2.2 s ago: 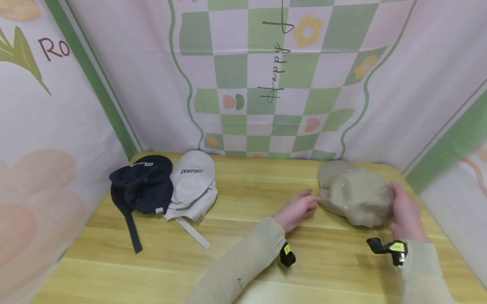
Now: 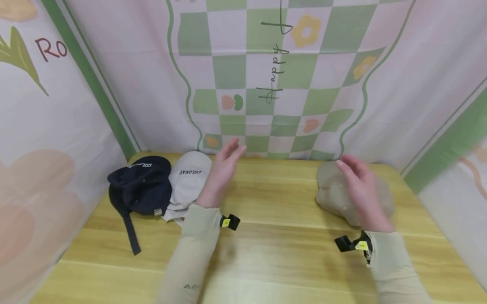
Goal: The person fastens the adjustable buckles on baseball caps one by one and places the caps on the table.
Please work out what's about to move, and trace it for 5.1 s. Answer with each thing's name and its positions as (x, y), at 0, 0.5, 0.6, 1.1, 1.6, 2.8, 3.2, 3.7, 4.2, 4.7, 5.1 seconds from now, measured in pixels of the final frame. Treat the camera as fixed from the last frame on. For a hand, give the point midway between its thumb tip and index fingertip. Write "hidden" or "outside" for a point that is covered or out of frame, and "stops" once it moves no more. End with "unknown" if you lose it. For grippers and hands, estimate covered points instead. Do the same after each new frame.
white baseball cap: (189, 186) (189, 186) (189, 186) (189, 186) (189, 186) (202, 187) (208, 189) (212, 190) (220, 186) (228, 180) (231, 175)
left hand: (251, 141) (211, 140) (205, 142) (191, 154) (183, 168) (195, 177) (199, 178) (207, 179) (204, 173) (210, 169) (212, 165)
right hand: (353, 156) (335, 160) (330, 160) (303, 166) (274, 169) (241, 189) (234, 195) (237, 193) (249, 180) (262, 172) (266, 171)

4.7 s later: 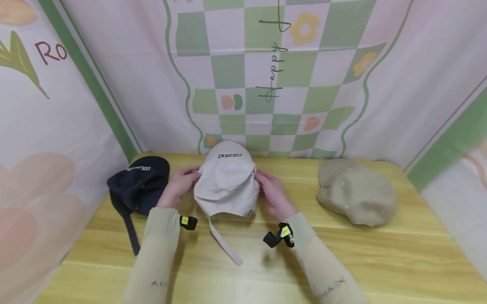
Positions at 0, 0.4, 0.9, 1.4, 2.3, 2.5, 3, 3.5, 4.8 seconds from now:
white baseball cap: (227, 180) (229, 175) (232, 173) (241, 177) (258, 174) (259, 173) (264, 172) (270, 169) (271, 156)
left hand: (211, 169) (212, 165) (217, 164) (227, 164) (235, 167) (237, 166) (241, 164) (249, 171) (254, 172)
right hand: (263, 171) (267, 171) (269, 169) (276, 168) (297, 162) (301, 161) (307, 160) (312, 163) (298, 171)

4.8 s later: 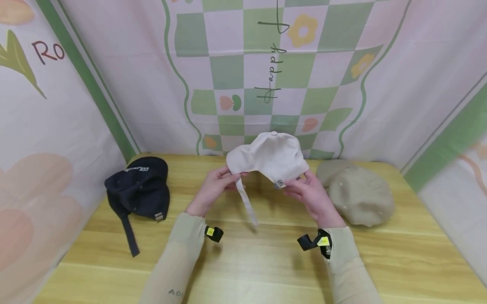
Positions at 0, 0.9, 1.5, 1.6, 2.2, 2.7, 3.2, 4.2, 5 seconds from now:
left hand: (252, 172) (254, 169) (259, 173) (260, 174) (262, 178) (261, 182) (256, 182) (274, 184) (272, 197)

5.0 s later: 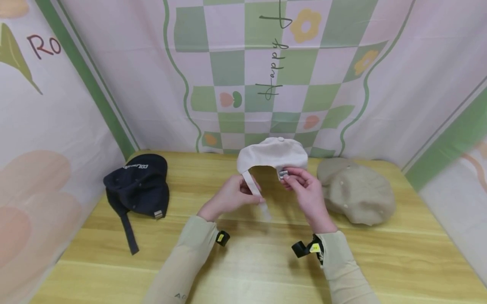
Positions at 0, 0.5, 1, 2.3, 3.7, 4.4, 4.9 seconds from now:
white baseball cap: (272, 155) (270, 154) (269, 154) (264, 156) (262, 157) stops
left hand: (273, 196) (264, 185) (263, 182) (275, 179) (272, 175) (275, 178) (273, 179)
right hand: (295, 173) (294, 174) (293, 174) (286, 175) (283, 176) stops

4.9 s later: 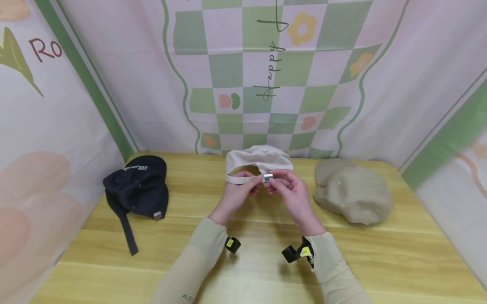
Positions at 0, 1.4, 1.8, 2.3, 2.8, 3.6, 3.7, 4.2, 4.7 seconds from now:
left hand: (271, 179) (270, 178) (272, 178) (273, 179) (273, 179) (251, 163) stops
right hand: (281, 176) (283, 175) (282, 176) (283, 178) (283, 180) (293, 177) stops

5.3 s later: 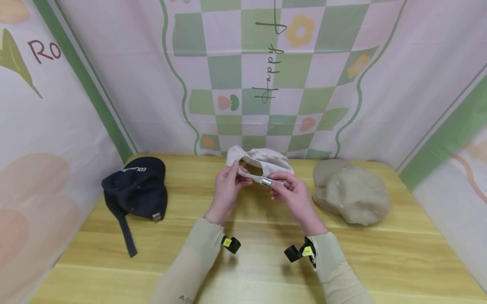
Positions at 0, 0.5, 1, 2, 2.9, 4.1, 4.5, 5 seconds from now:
right hand: (281, 181) (284, 180) (292, 176) (291, 176) (281, 181) (285, 183) (279, 183) (278, 182)

